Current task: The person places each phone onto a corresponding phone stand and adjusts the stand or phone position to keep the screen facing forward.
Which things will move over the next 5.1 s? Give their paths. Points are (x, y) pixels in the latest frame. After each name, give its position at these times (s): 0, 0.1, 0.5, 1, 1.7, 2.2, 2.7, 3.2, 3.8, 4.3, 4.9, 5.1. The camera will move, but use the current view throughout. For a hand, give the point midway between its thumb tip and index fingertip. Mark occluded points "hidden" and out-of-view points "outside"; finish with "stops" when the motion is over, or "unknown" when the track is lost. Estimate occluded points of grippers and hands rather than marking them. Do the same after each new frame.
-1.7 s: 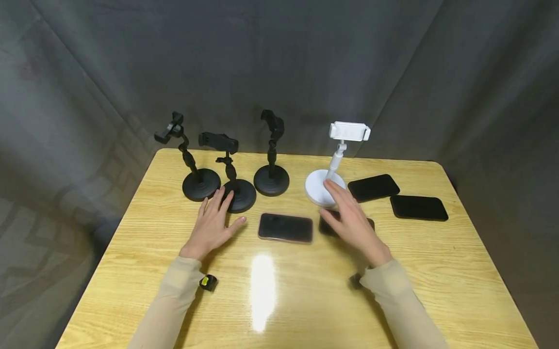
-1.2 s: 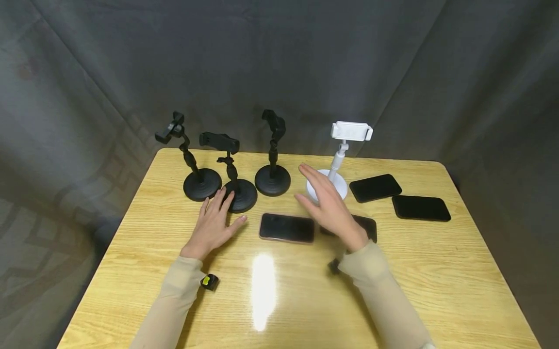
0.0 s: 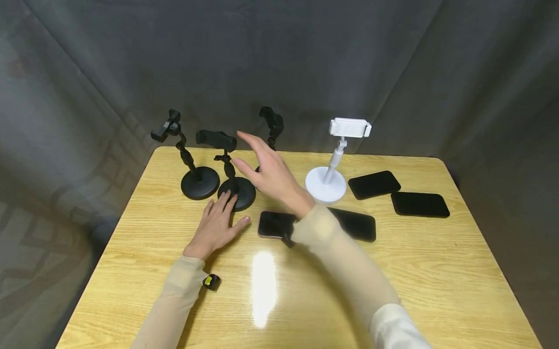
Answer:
black phone stand: (229, 171) (229, 171) (229, 172) (234, 177) (243, 184) (251, 189) (268, 194) (292, 195) (309, 194) (322, 197) (333, 200) (338, 201)
phone in pink case: (281, 225) (281, 225) (281, 225) (281, 225) (281, 225) (297, 234) (308, 242) (311, 246) (314, 248) (316, 251) (319, 253) (321, 252)
black phone: (351, 224) (351, 224) (351, 224) (351, 224) (351, 224) (357, 224) (366, 224) (356, 226) (356, 226) (363, 223) (372, 225) (377, 226)
left hand: (244, 207) (244, 207) (244, 210) (248, 214) (256, 221) (263, 227) (278, 234) (297, 237) (313, 237) (323, 240) (333, 245) (338, 246)
right hand: (236, 145) (233, 143) (224, 142) (231, 148) (245, 158) (256, 163) (279, 169) (309, 171) (332, 171) (350, 175) (366, 178) (373, 180)

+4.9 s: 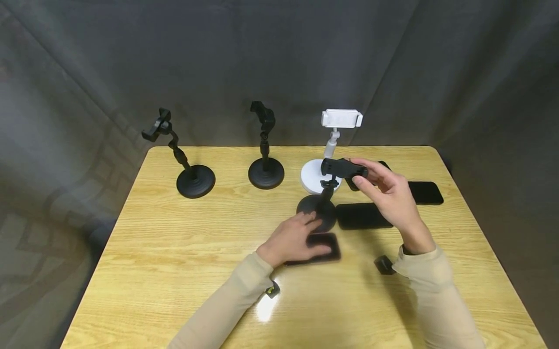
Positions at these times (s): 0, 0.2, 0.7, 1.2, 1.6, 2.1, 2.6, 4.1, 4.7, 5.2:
black phone stand: (328, 193) (332, 193) (345, 194) (355, 194) (362, 192) (367, 189) (371, 186) (376, 177) stops
phone in pink case: (315, 245) (320, 246) (345, 240) stops
black phone: (364, 215) (370, 216) (381, 217) (390, 216) (397, 216) (401, 214) (406, 213) (413, 212) stops
left hand: (329, 237) (334, 238) (344, 240) (354, 240) (360, 239) (364, 238) (369, 234) (376, 223) (374, 224) (358, 234)
right hand: (358, 170) (365, 171) (382, 172) (395, 169) (404, 166) (410, 162) (415, 158) (419, 145) (420, 145) (412, 173)

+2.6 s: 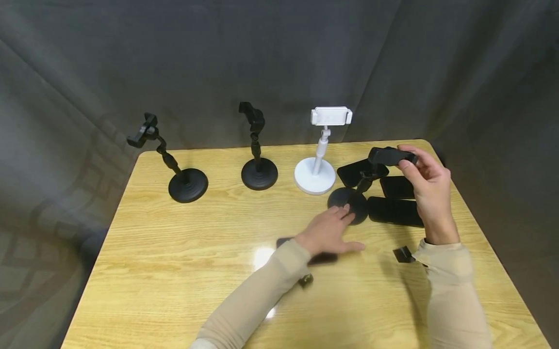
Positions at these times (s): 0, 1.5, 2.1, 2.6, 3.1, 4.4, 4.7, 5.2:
left hand: (364, 232) (371, 220) (369, 221) (353, 232) (309, 232) (254, 240) (256, 240) (258, 240)
right hand: (406, 154) (410, 140) (412, 140) (405, 169) (384, 189) (328, 217) (317, 226) (300, 241)

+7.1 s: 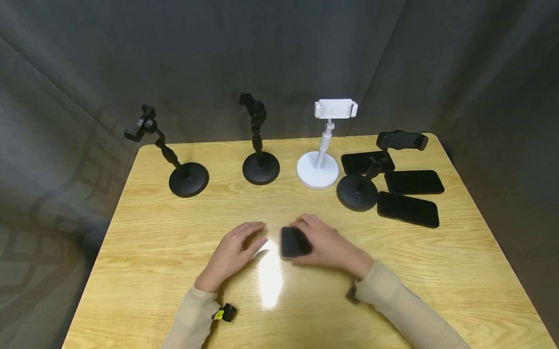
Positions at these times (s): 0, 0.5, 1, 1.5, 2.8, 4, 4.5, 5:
phone in pink case: (305, 243) (303, 235) (303, 228) (299, 223) (298, 222) (299, 225) (297, 225) (293, 227)
left hand: (268, 235) (273, 238) (281, 240) (287, 239) (299, 236) (296, 237) (292, 235) (288, 234)
right hand: (294, 246) (294, 236) (295, 229) (296, 222) (305, 212) (315, 211) (314, 208) (318, 202)

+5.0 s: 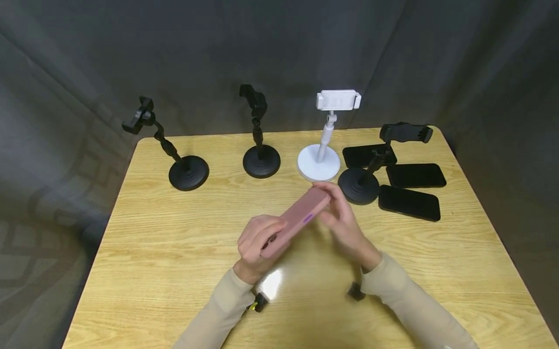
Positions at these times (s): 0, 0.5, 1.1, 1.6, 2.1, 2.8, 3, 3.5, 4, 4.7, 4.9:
phone in pink case: (295, 222) (292, 219) (294, 214) (291, 215) (287, 216) (288, 210) (290, 210) (292, 210) (297, 214) (303, 216) (305, 217)
left hand: (290, 228) (287, 225) (292, 219) (288, 215) (285, 218) (287, 215) (289, 217) (292, 217) (298, 221) (305, 223) (304, 227)
right hand: (321, 197) (329, 194) (328, 193) (329, 193) (323, 195) (301, 203) (299, 204) (295, 205) (294, 208) (295, 210) (297, 212)

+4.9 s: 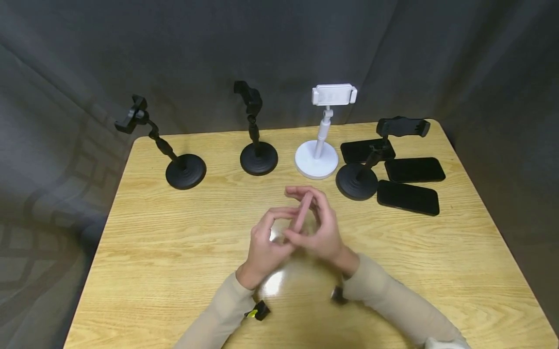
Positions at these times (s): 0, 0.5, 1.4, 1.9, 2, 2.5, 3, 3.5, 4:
phone in pink case: (301, 214) (302, 219) (305, 223) (306, 223) (306, 223) (307, 222) (315, 216) (335, 207) (353, 189)
left hand: (301, 224) (301, 228) (305, 236) (306, 236) (306, 236) (308, 234) (316, 229) (323, 222) (327, 195)
right hand: (293, 210) (298, 213) (303, 215) (305, 213) (305, 214) (304, 213) (313, 208) (334, 195) (355, 173)

